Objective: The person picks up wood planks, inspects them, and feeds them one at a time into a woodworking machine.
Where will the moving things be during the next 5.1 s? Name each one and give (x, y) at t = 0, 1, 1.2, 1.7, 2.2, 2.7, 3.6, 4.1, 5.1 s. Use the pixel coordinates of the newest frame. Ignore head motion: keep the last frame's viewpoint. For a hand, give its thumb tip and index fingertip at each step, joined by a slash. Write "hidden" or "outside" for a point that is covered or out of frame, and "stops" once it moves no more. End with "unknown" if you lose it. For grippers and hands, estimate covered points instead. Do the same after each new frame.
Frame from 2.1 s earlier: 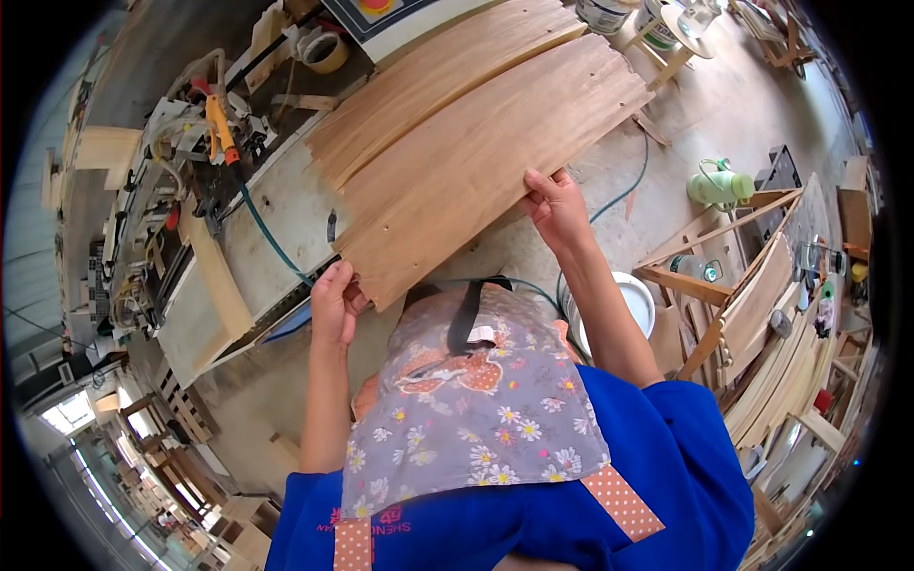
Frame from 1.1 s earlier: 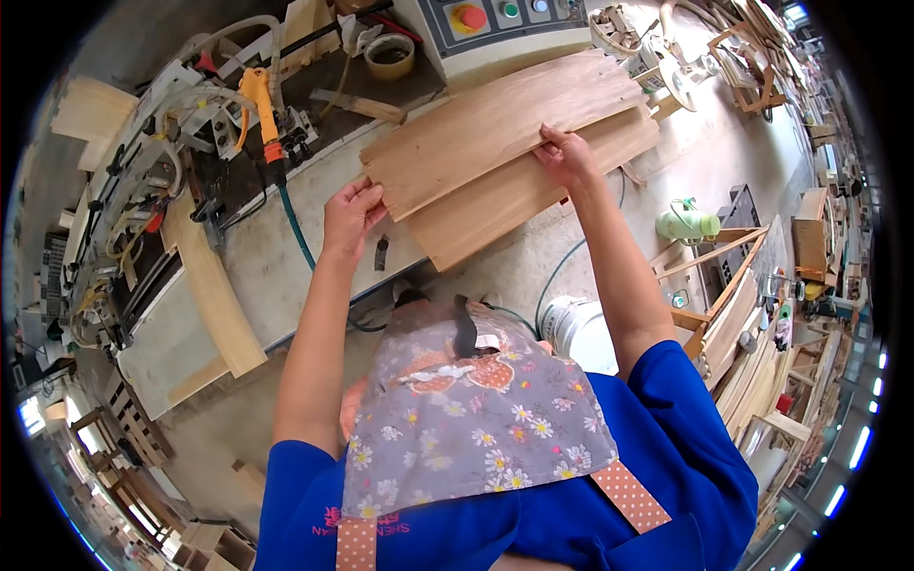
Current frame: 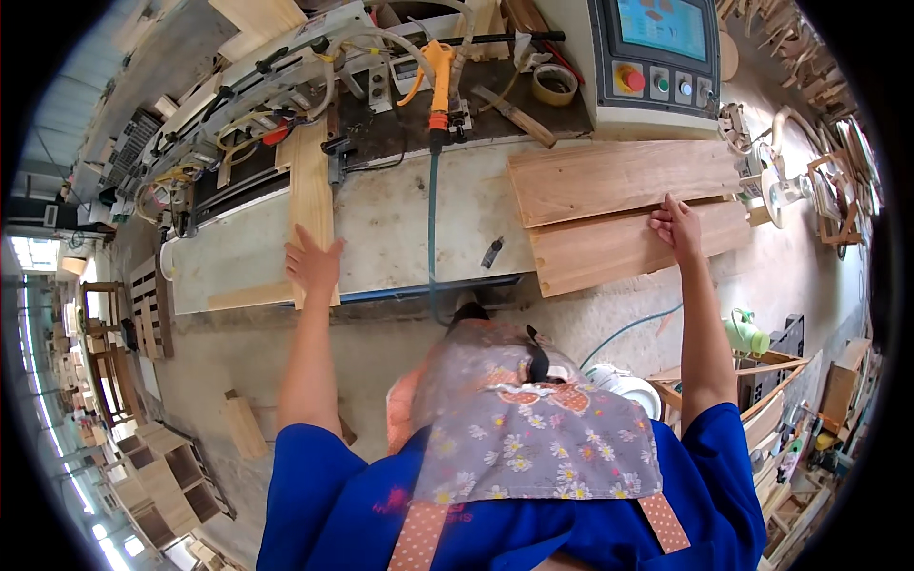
dovetailed wood plank: (260, 19) (260, 19) (273, 1) (275, 1) (273, 2) outside (423, 118) (463, 147) (506, 211)
left hand: (340, 244)/(296, 226) (247, 36)/(231, 15) (269, 35)/(271, 25) (269, 32)/(270, 30) (265, 33)/(267, 29) (193, 7)/(193, 1) (276, 30)/(279, 35) (256, 19)/(260, 11) (497, 45)/(519, 65)
right hand: (668, 193)/(662, 205) (427, 153)/(453, 149) (423, 147)/(447, 152) (437, 140)/(464, 147) (454, 153)/(472, 155) (347, 45)/(340, 80) (386, 190)/(440, 137) (440, 220)/(477, 170) (531, 271)/(521, 228)

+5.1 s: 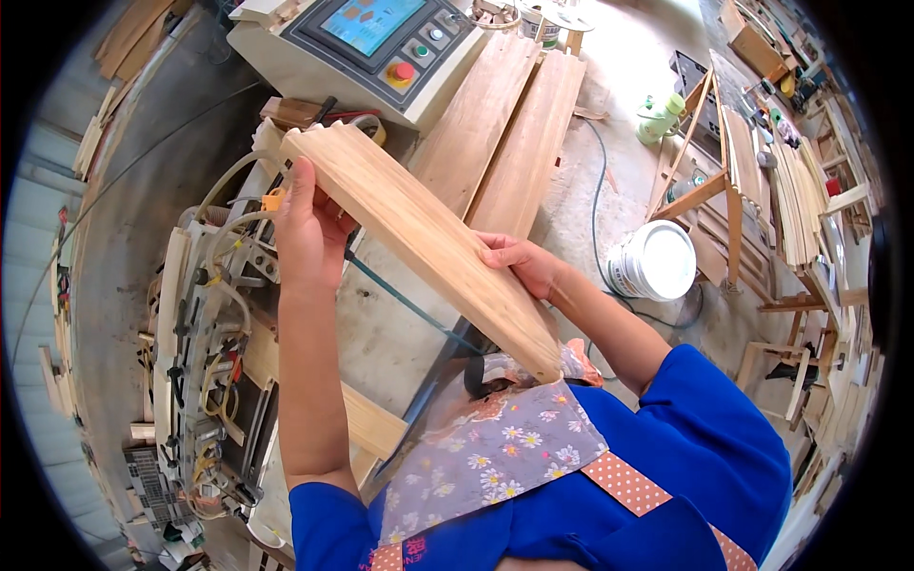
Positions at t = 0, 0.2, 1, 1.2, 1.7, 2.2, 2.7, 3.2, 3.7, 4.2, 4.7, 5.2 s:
dovetailed wood plank: (426, 243) (438, 230) (454, 223) (480, 218) (374, 359) (362, 407) (391, 290) (373, 263) (369, 391) (386, 355) (368, 336) (368, 336)
pale dovetailed wood plank: (347, 411) (347, 411) (347, 411) (347, 411) (347, 411) (347, 411) (320, 379) (340, 426) (353, 510) (336, 515) (374, 394) (439, 306)
left hand: (302, 156)/(327, 152) (368, 188)/(381, 181) (449, 304)/(447, 285) (491, 295)/(486, 295) (407, 332)/(411, 309) (380, 385)/(386, 368) (358, 379)/(309, 396) (414, 474)/(360, 470) outside/(386, 521) (380, 566)/(372, 522) (371, 535)/(372, 491) (371, 467)/(371, 459)
right hand: (485, 256)/(449, 242) (488, 238)/(461, 222) (477, 240)/(472, 193) (518, 230)/(505, 192) (472, 330)/(424, 331) (447, 370)/(411, 364) (463, 273)/(455, 264) (395, 273)/(378, 249) (393, 411)/(386, 400) (397, 368)/(396, 369) (377, 334)/(357, 351) (446, 279)/(441, 275)

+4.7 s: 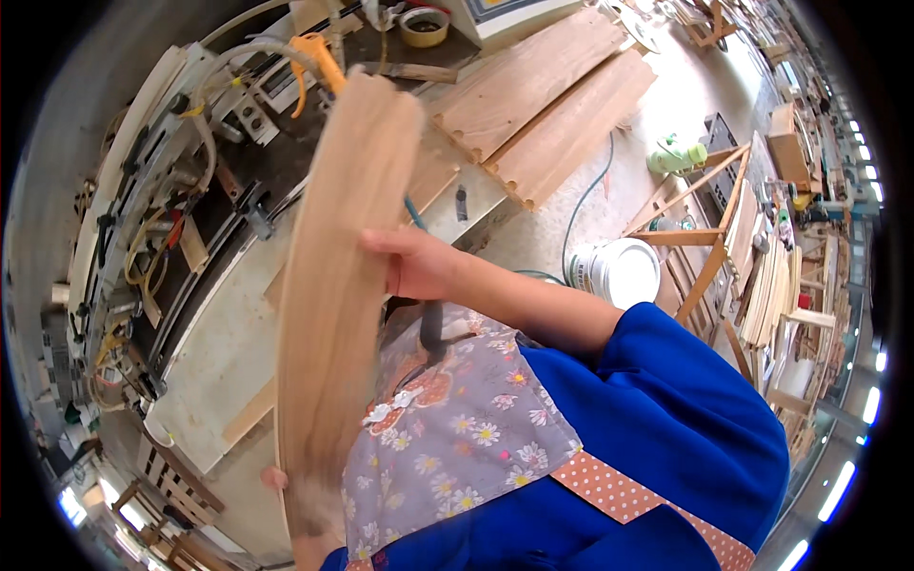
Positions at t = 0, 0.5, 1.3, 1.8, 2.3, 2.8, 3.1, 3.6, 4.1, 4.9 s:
pale dovetailed wood plank: (331, 307) (450, 225) (574, 139) (626, 83) (557, 156) (573, 172) (576, 187) (567, 135) (549, 129) (549, 129)
left hand: (292, 480)/(297, 423) (296, 391)/(298, 382) (468, 206)/(463, 208) (497, 169)/(475, 149) (493, 146)/(467, 114) (466, 147)/(452, 148) (453, 168)/(444, 172) (475, 203)/(473, 210) (511, 208)/(482, 192) (474, 399)/(460, 385)
right hand: (371, 235)/(333, 249) (462, 202)/(451, 197) (593, 147)/(587, 138) (647, 162)/(641, 138) (643, 185)/(633, 177) (635, 183)/(626, 175) (636, 180)/(626, 173) (581, 89)/(574, 81) (602, 155)/(596, 150) (540, 282)/(533, 280)

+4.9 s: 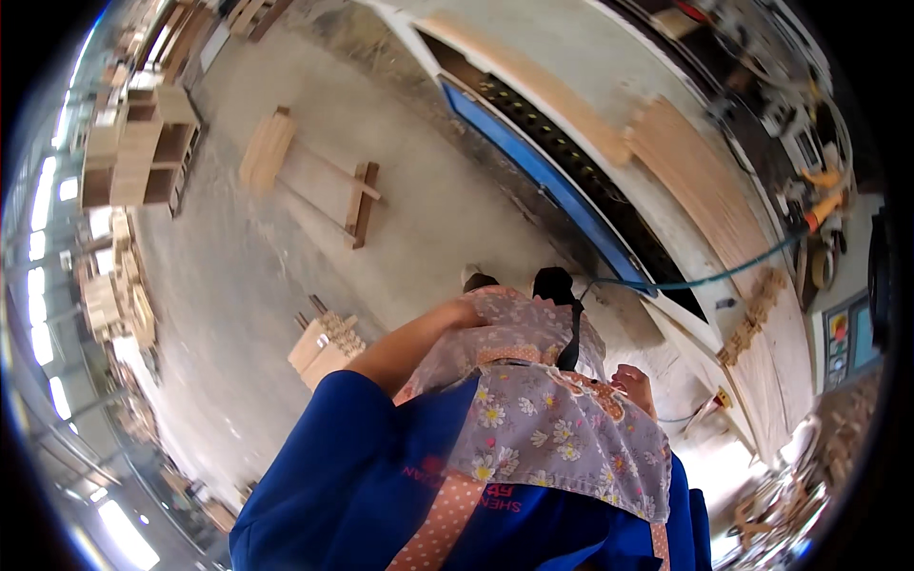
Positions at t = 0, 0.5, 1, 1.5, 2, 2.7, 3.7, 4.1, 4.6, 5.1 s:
left hand: (513, 322)/(522, 304) (417, 308)/(415, 318) (377, 237)/(384, 250) (328, 177)/(337, 190) (283, 141)/(297, 153) (277, 99)/(288, 101) (275, 167)/(289, 166) (262, 158)/(270, 160) (268, 158)/(274, 173) (266, 157)/(273, 169)
right hand: (619, 374)/(617, 367) (546, 278)/(552, 274) (459, 129)/(462, 131) (383, 97)/(384, 98) (338, 81)/(352, 70) (284, 41)/(292, 36) (276, 122)/(287, 124) (273, 123)/(283, 128) (284, 133)/(296, 141) (286, 130)/(298, 130)

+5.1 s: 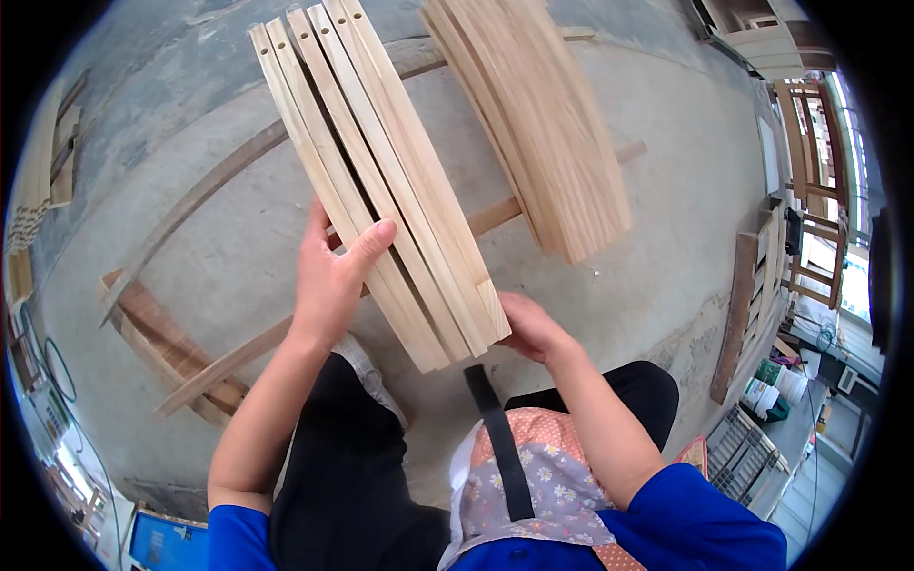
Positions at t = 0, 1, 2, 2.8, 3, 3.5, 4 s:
stack of pale drilled planks: (386, 186) (400, 207) (364, 140) (360, 210) (315, 217) (389, 198) (384, 217)
left hand: (394, 220)/(356, 182) (370, 222)/(362, 192) (319, 200)/(341, 191) (291, 212)/(321, 197) (295, 232)/(268, 222) (386, 221)/(341, 186) (391, 225)/(360, 191)
right hand: (484, 286)/(463, 295) (417, 185)/(416, 165) (383, 287)/(460, 166) (452, 286)/(420, 209) (387, 243)/(400, 174) (434, 190)/(413, 169) (390, 176)/(399, 157)

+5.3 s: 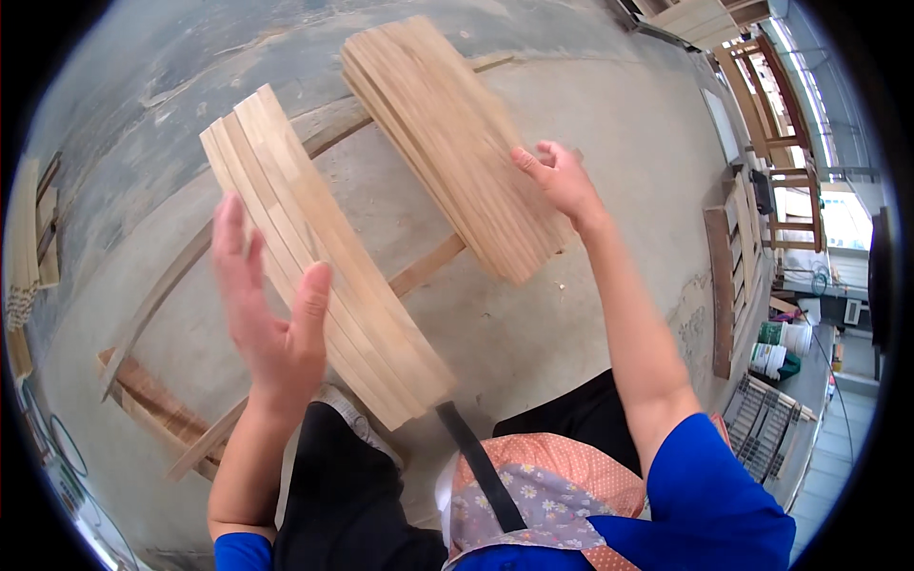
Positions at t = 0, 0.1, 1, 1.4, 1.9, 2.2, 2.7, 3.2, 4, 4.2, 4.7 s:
stack of drilled wood planks: (457, 146) (453, 147) (413, 150) (414, 151) (412, 173) (407, 172) (400, 155) (399, 150) (379, 183) stops
plain pale wood plank: hidden hidden hidden hidden hidden hidden hidden (253, 236) (251, 318) (261, 316) (274, 298)
left hand: (318, 264)/(229, 198) (385, 261)/(323, 187) (396, 272)/(388, 214) (404, 276)/(397, 212) (412, 278)/(407, 191) (414, 280)/(411, 192) (420, 288)/(416, 205) (419, 298)/(411, 203) (224, 312)/(250, 296) (230, 317)/(253, 299) (313, 295)/(273, 251)
right hand: (518, 151)/(552, 134) (508, 160)/(518, 165) (441, 233)/(480, 167) (438, 237)/(480, 155) (451, 144)/(449, 153) (398, 113)/(410, 127) (387, 108)/(406, 133) (386, 102)/(414, 98) (298, 245)/(288, 180) (314, 242)/(306, 184) (322, 275)/(298, 166)

